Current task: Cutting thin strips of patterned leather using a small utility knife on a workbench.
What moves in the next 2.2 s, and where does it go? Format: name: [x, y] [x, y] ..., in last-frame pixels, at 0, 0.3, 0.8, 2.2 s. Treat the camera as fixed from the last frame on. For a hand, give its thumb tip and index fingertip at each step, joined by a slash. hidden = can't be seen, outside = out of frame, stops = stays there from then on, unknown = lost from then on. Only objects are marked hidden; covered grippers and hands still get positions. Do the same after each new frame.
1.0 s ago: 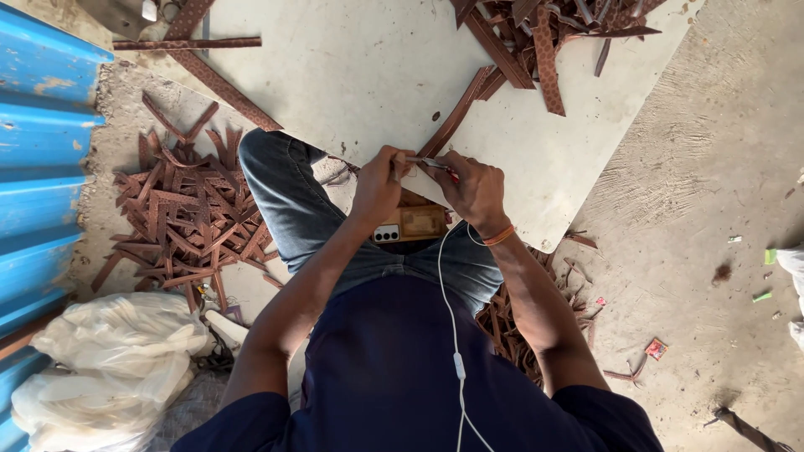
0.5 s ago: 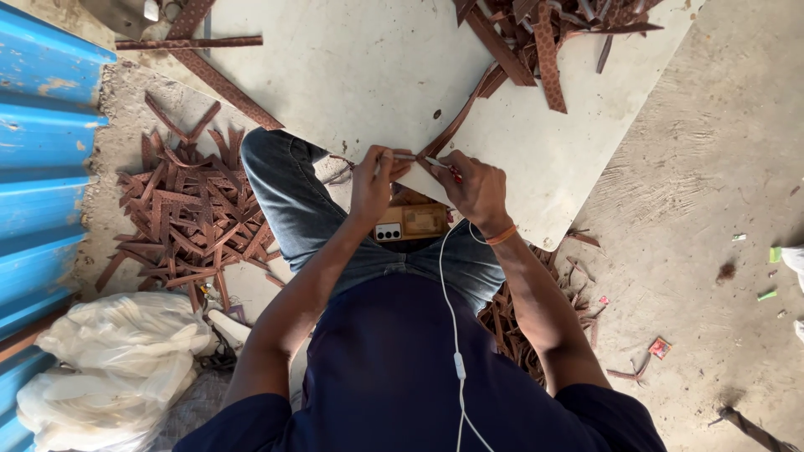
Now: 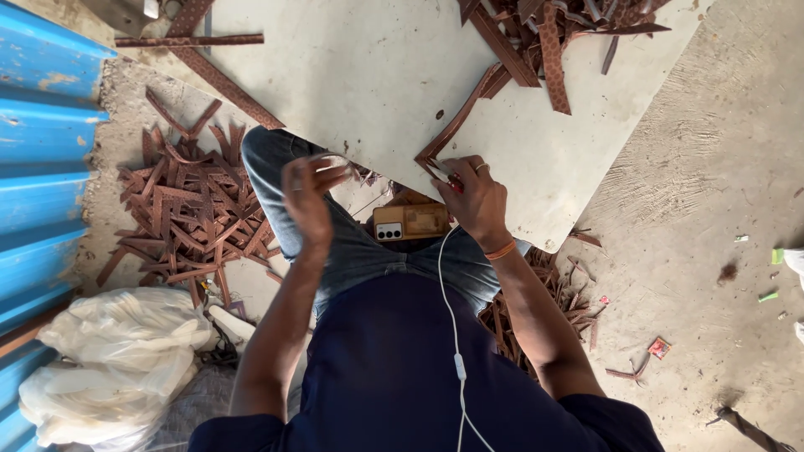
red thread snips: [447, 178] [444, 188] [418, 182] [488, 162]
V-shaped brown leather strap: [448, 131] [438, 131] [212, 228] hidden
left hand: [300, 163]/[317, 158] [339, 179]/[348, 181] [391, 198]/[392, 190] [390, 247]/[372, 234]
right hand: [435, 180]/[448, 163] [427, 184]/[438, 169] [404, 186]/[402, 161] [416, 226]/[402, 197]

